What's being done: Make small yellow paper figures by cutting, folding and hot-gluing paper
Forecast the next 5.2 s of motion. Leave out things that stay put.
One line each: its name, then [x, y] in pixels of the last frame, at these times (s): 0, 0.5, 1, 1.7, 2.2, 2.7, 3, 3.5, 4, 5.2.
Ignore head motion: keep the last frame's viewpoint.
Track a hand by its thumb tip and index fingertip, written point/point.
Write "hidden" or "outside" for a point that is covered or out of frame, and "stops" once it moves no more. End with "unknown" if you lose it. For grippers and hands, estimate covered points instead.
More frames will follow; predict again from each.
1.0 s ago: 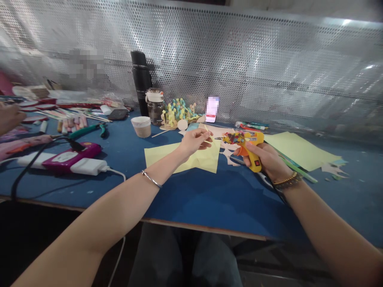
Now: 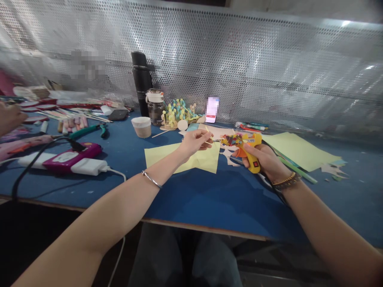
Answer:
yellow hot glue gun: [247, 145] [248, 144] [248, 145] [296, 141] [280, 161] [294, 167] stops
thin rolled yellow paper strip: [209, 136] [208, 136] [209, 136] [211, 138] [211, 139] [211, 139] [211, 142] stops
right hand: [243, 144]/[235, 155] [244, 144]/[235, 154] [244, 144]/[236, 155] [283, 149]/[287, 148] [285, 171]/[279, 152] [232, 137]/[226, 135] [226, 141]/[224, 141] [228, 139]/[230, 147] [219, 151]/[219, 143] [228, 140]/[234, 143]

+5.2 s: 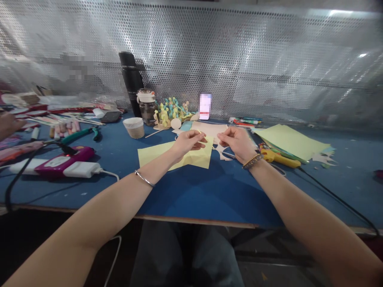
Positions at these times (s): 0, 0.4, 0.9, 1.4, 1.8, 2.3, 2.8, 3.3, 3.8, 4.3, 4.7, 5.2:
thin rolled yellow paper strip: [203, 139] [203, 139] [203, 136] [204, 136] [207, 137] [208, 137] [212, 138] [215, 141] [215, 141] [212, 146] stops
left hand: [206, 134]/[205, 139] [206, 134]/[205, 138] [206, 133]/[206, 137] [207, 133]/[206, 138] [208, 133]/[206, 140] [206, 133]/[205, 134] [208, 141]/[208, 140] [212, 142]/[212, 142] [213, 146]/[212, 145] stops
right hand: [217, 135]/[223, 138] [214, 140]/[219, 136] [222, 130]/[224, 137] [218, 136]/[218, 136] [212, 141]/[211, 144] [214, 143]/[213, 143] [222, 132]/[219, 129] [220, 133]/[217, 133] [219, 133]/[219, 136] [215, 137]/[216, 140] stops

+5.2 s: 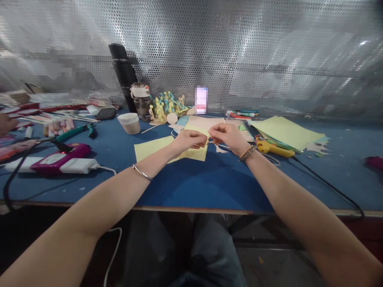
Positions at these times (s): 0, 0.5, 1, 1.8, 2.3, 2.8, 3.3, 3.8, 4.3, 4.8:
thin rolled yellow paper strip: [208, 140] [209, 137] [204, 131] [209, 130] [201, 127] [201, 127] [201, 127] [202, 131] [208, 135] [200, 131]
left hand: [207, 139]/[208, 141] [210, 139]/[208, 142] [205, 133]/[206, 136] [206, 134]/[208, 134] [204, 132]/[203, 130] [205, 131]/[205, 133] [195, 119]/[196, 120] [197, 123]/[196, 122] [208, 143]/[207, 143] [203, 131]/[201, 133]
right hand: [208, 132]/[210, 134] [213, 126]/[213, 130] [207, 135]/[208, 139] [213, 127]/[215, 126] [205, 135]/[207, 137] [204, 135]/[207, 138] [206, 136]/[209, 137] [208, 136]/[211, 137] [211, 129]/[213, 130] [203, 140]/[206, 139]

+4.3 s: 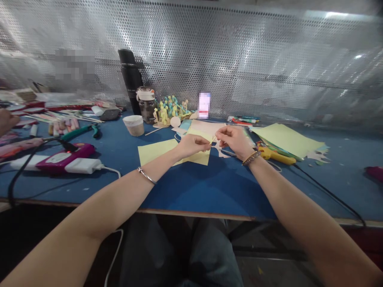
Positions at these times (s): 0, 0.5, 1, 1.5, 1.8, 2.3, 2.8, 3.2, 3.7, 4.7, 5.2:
thin rolled yellow paper strip: [212, 140] [204, 135] stops
left hand: [212, 148]/[211, 147] [207, 135]/[205, 137] stops
right hand: [216, 134]/[217, 135] [208, 145]/[210, 144] [207, 146]/[207, 145] stops

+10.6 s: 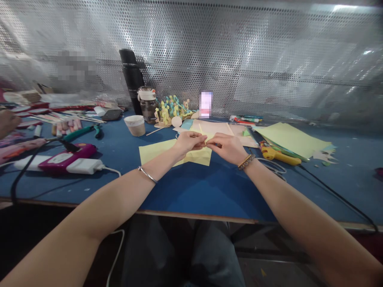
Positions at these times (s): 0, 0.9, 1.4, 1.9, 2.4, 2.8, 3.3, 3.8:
thin rolled yellow paper strip: [203, 136] [203, 135] [203, 136] [204, 135] [204, 137] [204, 136] [205, 137] [187, 120]
left hand: [208, 136]/[204, 140] [208, 136]/[204, 140] [209, 136]/[204, 139] [209, 136]/[205, 140] [209, 137]/[205, 140] [209, 138]/[205, 141] [209, 136]/[204, 139] [194, 126]/[190, 128]
right hand: [209, 145]/[207, 147] [209, 145]/[207, 147] [208, 145]/[207, 147] [208, 145]/[207, 148] [207, 146]/[208, 148] [207, 147]/[207, 148] [208, 145]/[210, 147] [228, 140]/[227, 141]

